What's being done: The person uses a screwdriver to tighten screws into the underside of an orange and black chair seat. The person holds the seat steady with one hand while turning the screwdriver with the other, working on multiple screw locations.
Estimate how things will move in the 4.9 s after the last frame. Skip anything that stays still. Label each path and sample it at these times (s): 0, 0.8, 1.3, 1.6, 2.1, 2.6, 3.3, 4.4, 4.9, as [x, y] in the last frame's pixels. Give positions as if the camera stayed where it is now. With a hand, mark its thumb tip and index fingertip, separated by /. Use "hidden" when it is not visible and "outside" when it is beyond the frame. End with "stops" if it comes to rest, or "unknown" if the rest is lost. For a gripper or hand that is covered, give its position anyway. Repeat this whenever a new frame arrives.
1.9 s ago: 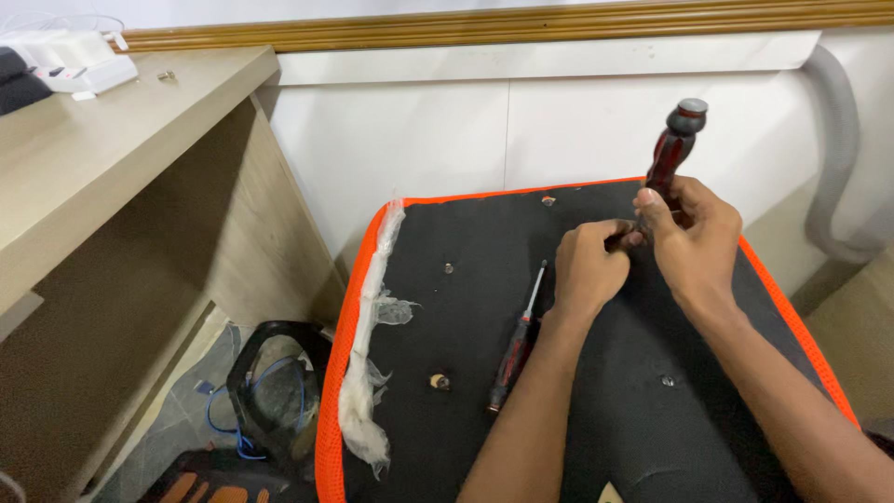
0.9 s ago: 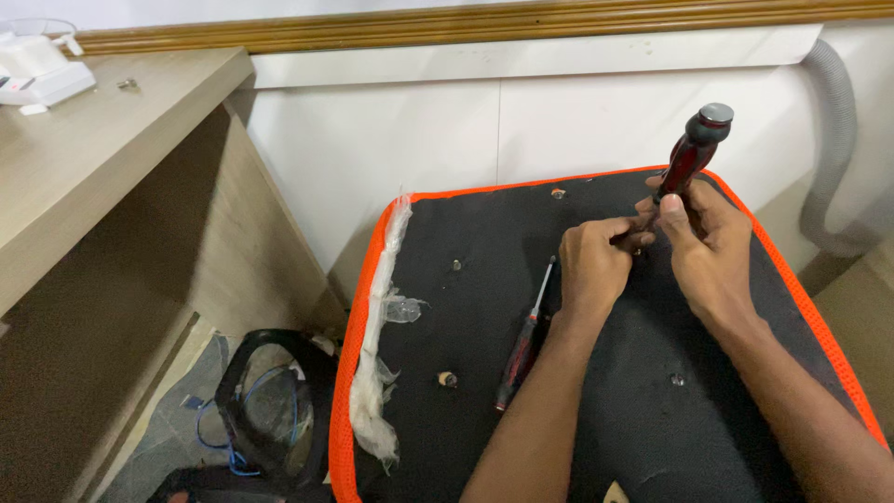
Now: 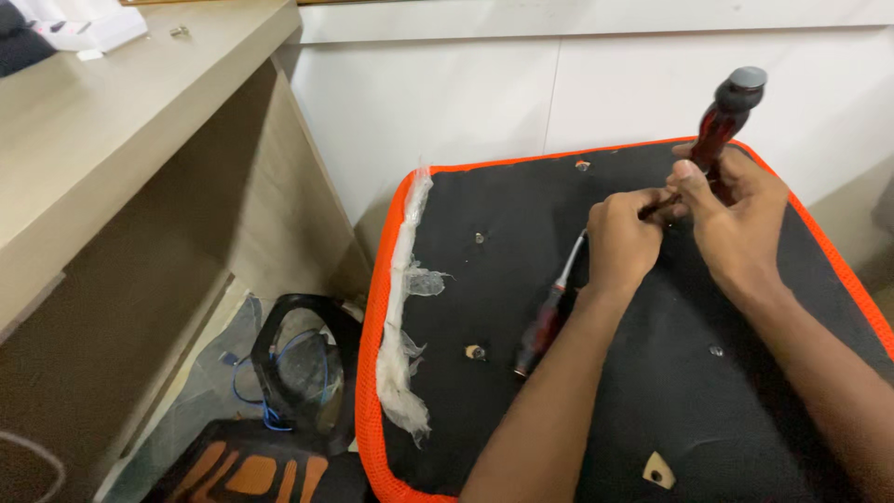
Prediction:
large red and black screwdriver: [710, 142] [733, 148] [721, 146] [751, 132] [742, 132] [746, 128] [753, 140] [718, 133] [728, 121]
small red and black screwdriver: [548, 310] [468, 280] [470, 275] [487, 260] [481, 261] [505, 249] [509, 255] [527, 300] [529, 296]
orange and black chair seat: [626, 324] [627, 323] [637, 321] [618, 327] [606, 317] [607, 314] [610, 320] [608, 334] [606, 331]
left hand: [671, 205]/[673, 194] [546, 225]/[498, 190] [521, 220]/[516, 222] [522, 213]/[514, 209] [531, 215]/[524, 217] [561, 206]/[556, 206] [559, 222]/[564, 225] [605, 225]/[594, 211] [672, 194]/[675, 181]
right hand: [681, 166]/[680, 159] [698, 165]/[693, 161] [692, 170]/[692, 161] [714, 147]/[698, 156] [711, 148]/[696, 154] [716, 142]/[698, 144] [715, 149]/[708, 157] [690, 155]/[682, 169] [718, 150]/[681, 150]

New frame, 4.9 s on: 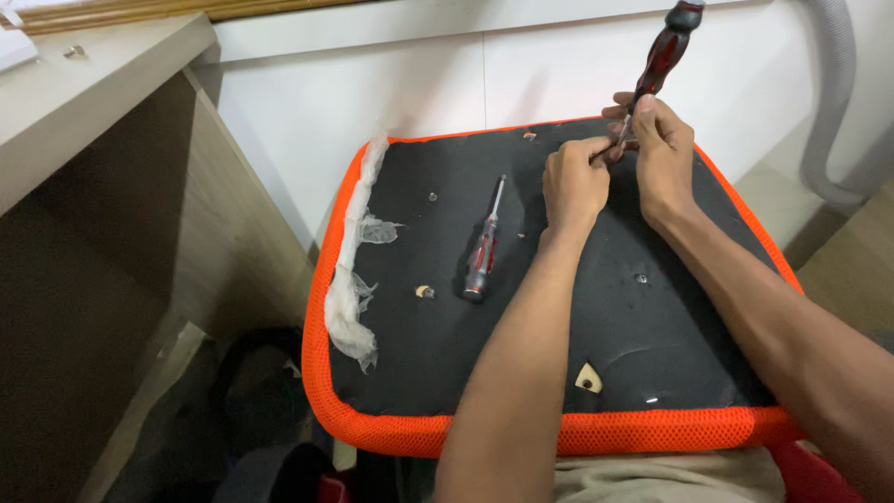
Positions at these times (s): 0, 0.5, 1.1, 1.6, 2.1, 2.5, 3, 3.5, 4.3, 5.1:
large red and black screwdriver: [652, 75] [618, 86] [616, 91] [627, 88] [628, 84] [625, 84] [622, 87] [635, 83] [636, 86] [625, 87]
left hand: [612, 146]/[614, 136] [598, 148]/[602, 139] [598, 151]/[605, 144] [601, 150]/[603, 151] [608, 147]/[605, 155] [603, 150]/[606, 149] [605, 146]/[602, 147] [606, 154]/[609, 169] [605, 153]/[605, 156] [605, 150]/[607, 149]
right hand: [645, 98]/[617, 104] [602, 131]/[609, 132] [605, 130]/[606, 133] [606, 130]/[622, 131] [611, 129]/[613, 128] stops

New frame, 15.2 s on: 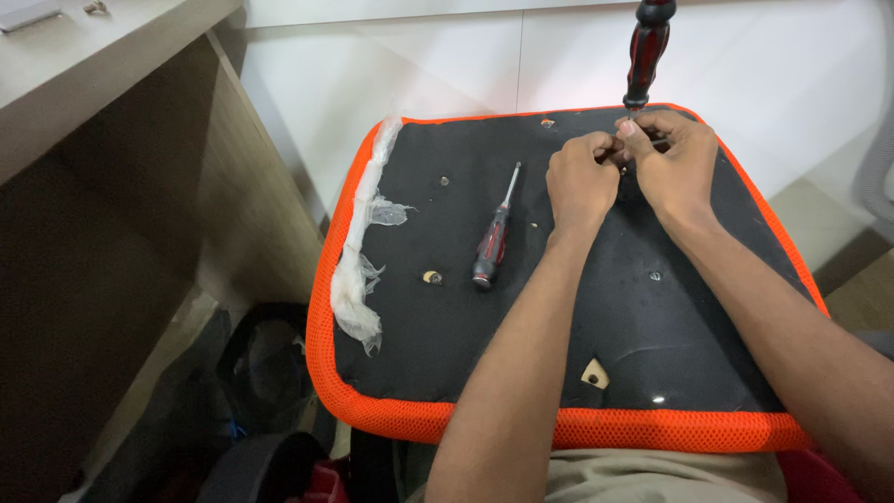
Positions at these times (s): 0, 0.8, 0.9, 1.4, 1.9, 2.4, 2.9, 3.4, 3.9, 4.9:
large red and black screwdriver: [640, 78] [637, 80] [636, 80] [635, 81] [642, 81] [646, 82] [640, 83] [637, 85] [655, 82] [613, 80]

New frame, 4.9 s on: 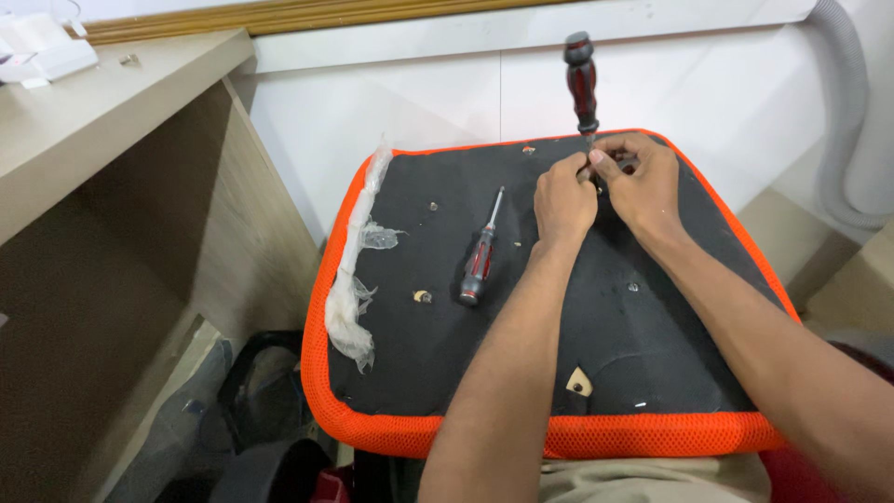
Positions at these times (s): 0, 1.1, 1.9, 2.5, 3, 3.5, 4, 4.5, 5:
large red and black screwdriver: [585, 108] [607, 106] [634, 106] [640, 107] [654, 113] [632, 108] [661, 121] [634, 117] [639, 121]
left hand: [588, 166]/[591, 160] [589, 163]/[590, 162] [599, 167]/[601, 166] [602, 173]/[600, 168] [597, 172]/[602, 175] [597, 171]/[601, 176] [618, 180]/[610, 183] [602, 178]/[608, 183] [607, 187]/[607, 181]
right hand: [594, 153]/[597, 151] [595, 151]/[595, 150] [606, 155]/[608, 154] [603, 152]/[617, 156] [601, 152]/[608, 157] [607, 153]/[602, 156] [612, 163]/[626, 172] [608, 166]/[613, 161] [608, 169]/[619, 170]

